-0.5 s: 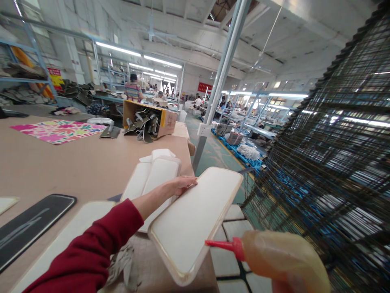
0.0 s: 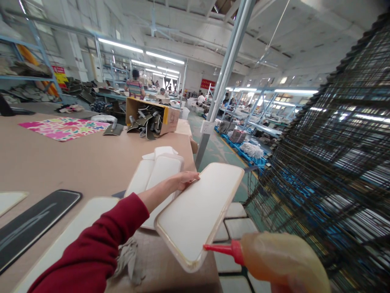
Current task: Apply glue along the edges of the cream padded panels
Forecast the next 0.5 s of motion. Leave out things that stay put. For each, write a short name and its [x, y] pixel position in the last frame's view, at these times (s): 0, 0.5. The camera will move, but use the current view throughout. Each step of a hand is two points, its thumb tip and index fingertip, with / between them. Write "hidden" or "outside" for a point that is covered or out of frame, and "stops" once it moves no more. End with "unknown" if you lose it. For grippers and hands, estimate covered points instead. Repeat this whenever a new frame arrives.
cream padded panel with tan edges: [200, 212] [198, 202]
glue squeeze bottle with red nozzle: [279, 260] [262, 245]
left hand: [201, 181]/[203, 177] [196, 175]/[199, 170]
right hand: [279, 268]/[292, 247] [275, 245]/[259, 236]

